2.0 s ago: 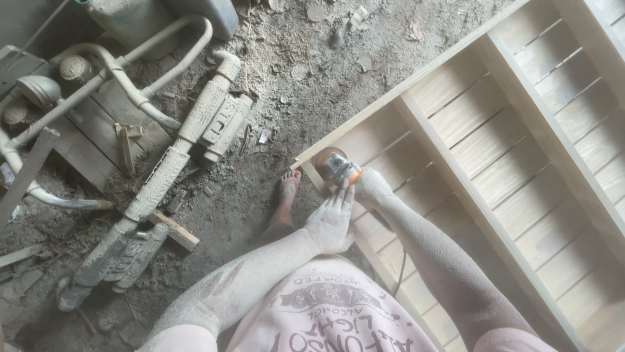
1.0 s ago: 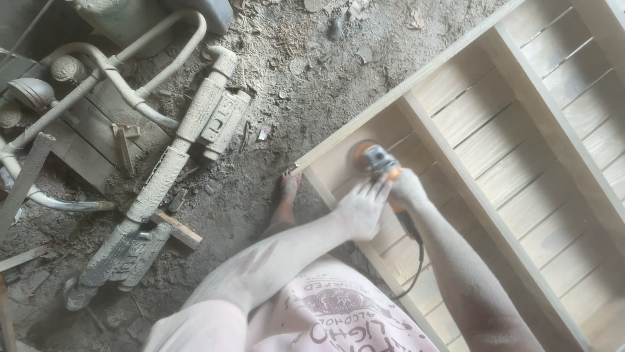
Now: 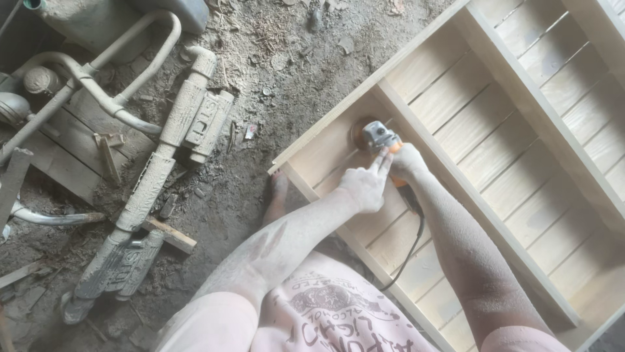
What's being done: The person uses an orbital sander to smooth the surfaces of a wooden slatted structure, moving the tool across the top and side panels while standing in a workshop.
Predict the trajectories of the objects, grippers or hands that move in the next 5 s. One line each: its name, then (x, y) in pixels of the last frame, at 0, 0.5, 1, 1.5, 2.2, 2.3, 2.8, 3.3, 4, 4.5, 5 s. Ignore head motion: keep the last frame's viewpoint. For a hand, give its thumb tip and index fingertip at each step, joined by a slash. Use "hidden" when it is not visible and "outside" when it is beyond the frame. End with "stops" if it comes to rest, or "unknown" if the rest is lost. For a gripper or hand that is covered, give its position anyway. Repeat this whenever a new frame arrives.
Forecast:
orange corded power sander: (389, 144) (408, 163) (366, 196) (396, 156) (350, 193) (354, 199) (403, 153) (431, 183) (380, 206) (392, 187) (373, 224)
left hand: (371, 192)/(387, 152) (390, 213)/(405, 172) (362, 261)/(367, 212) (387, 211)/(393, 164) (350, 255)/(350, 205) (353, 266)/(357, 213) (390, 205)/(404, 159) (415, 233)/(433, 190) (374, 270)/(383, 221) (383, 238)/(391, 195) (367, 286)/(374, 240)
right hand: (380, 155)/(390, 159) (393, 171)/(402, 176) (364, 208)/(372, 210) (383, 166)/(391, 172) (346, 202)/(356, 203) (351, 210)/(359, 208) (390, 163)/(397, 169) (414, 190)/(423, 196) (375, 217)/(381, 221) (383, 196)/(393, 199) (372, 236)/(376, 238)

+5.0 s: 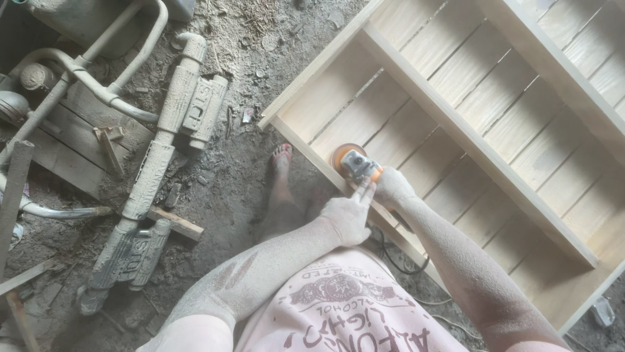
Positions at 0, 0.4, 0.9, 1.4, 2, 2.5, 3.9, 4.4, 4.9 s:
orange corded power sander: (368, 170) (355, 158) (397, 109) (365, 151) (425, 129) (396, 177) (402, 202) (429, 176) (416, 164)
left hand: (365, 227)/(369, 183) (352, 212)/(353, 169) (303, 77)/(281, 59) (306, 70)/(298, 81) (312, 72)/(297, 82) (313, 76)/(294, 84) (313, 77)/(296, 88) stops
right hand: (370, 186)/(374, 188) (355, 172)/(360, 173) (382, 128)/(393, 122) (368, 169)/(374, 162) (414, 149)/(424, 146) (393, 193)/(399, 187) (396, 215)/(401, 212) (417, 195)/(425, 189) (406, 184)/(414, 179)

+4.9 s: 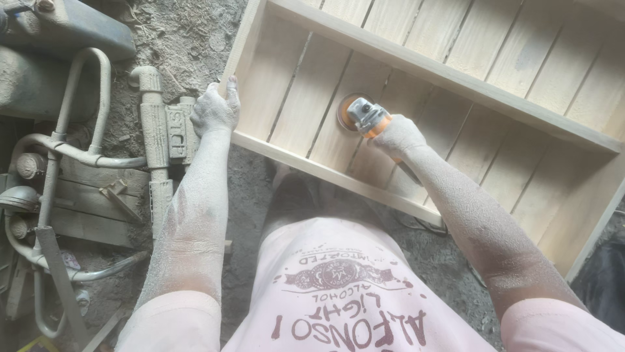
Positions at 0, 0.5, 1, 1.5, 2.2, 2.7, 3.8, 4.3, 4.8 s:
orange corded power sander: (375, 122) (365, 122) (359, 81) (344, 112) (390, 82) (362, 128) (328, 51) (385, 103) (373, 78)
left hand: (233, 78)/(227, 95) (230, 78)/(223, 93) (234, 81)/(219, 90) (232, 76)/(223, 87) (233, 77)/(223, 86) stops
right hand: (370, 146)/(379, 137) (360, 143)/(367, 134) (356, 106)/(365, 102) (345, 134)/(353, 126) (391, 106)/(401, 97) (365, 145)/(372, 140) (333, 80)/(343, 70) (384, 125)/(394, 119) (376, 101)/(386, 94)

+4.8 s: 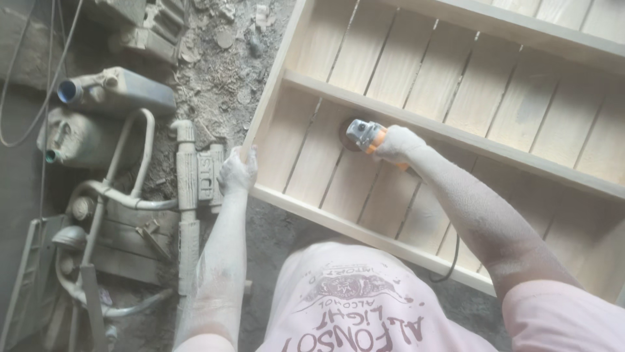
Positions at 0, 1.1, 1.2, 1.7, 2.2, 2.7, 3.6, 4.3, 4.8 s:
orange corded power sander: (373, 139) (358, 184) (361, 204) (375, 171) (392, 143) (366, 136) (394, 156) (398, 170) (420, 162)
right hand: (377, 159)/(387, 152) (359, 197)/(365, 191) (369, 218)/(370, 211) (369, 188)/(378, 179) (391, 165)/(398, 154) (371, 158)/(377, 146) (395, 174)/(400, 164) (396, 188)/(401, 181) (419, 183)/(424, 174)

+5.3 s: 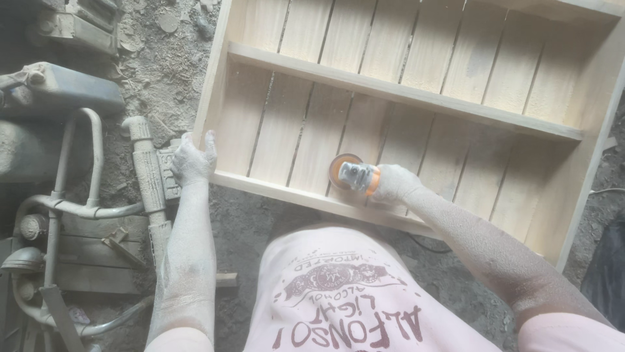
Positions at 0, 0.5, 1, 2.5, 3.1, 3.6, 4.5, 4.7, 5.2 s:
orange corded power sander: (367, 179) (373, 194) (370, 183) (380, 184) (389, 179) (397, 154) (366, 167) (385, 140) (391, 135)
right hand: (373, 200)/(375, 188) (382, 203)/(383, 193) (372, 202)/(376, 193) (379, 200)/(378, 191) (389, 199)/(388, 187) (391, 172)/(396, 164) (368, 182)/(374, 172) (384, 159)/(390, 153) (385, 157)/(395, 151)

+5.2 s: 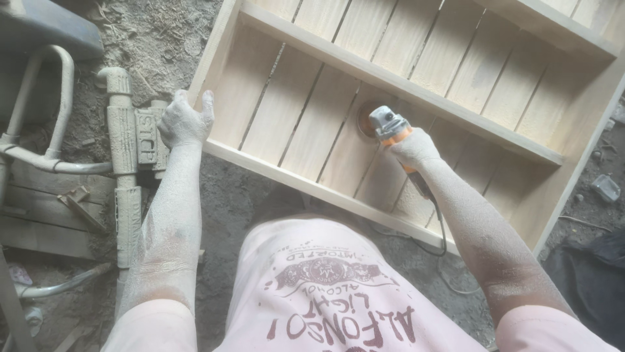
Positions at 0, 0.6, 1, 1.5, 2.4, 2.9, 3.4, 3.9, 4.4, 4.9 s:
orange corded power sander: (394, 132) (419, 162) (413, 157) (354, 159) (374, 121) (363, 105) (341, 119) (355, 88) (331, 147) (352, 87)
left hand: (209, 95)/(192, 104) (234, 116)/(211, 97) (355, 183)/(379, 145) (315, 144)/(351, 129) (326, 119)/(359, 99) (315, 99)/(352, 83) (294, 116)/(325, 97) (305, 89)/(339, 66) (289, 134)/(319, 125) (302, 87)/(338, 65)
right hand: (384, 153)/(394, 149) (404, 181)/(410, 171) (394, 148)/(394, 147) (349, 145)/(348, 144) (364, 114)/(363, 116) (355, 98)/(354, 102) (332, 112)/(333, 113) (344, 83)/(345, 88) (323, 143)/(321, 140) (342, 81)/(342, 86)

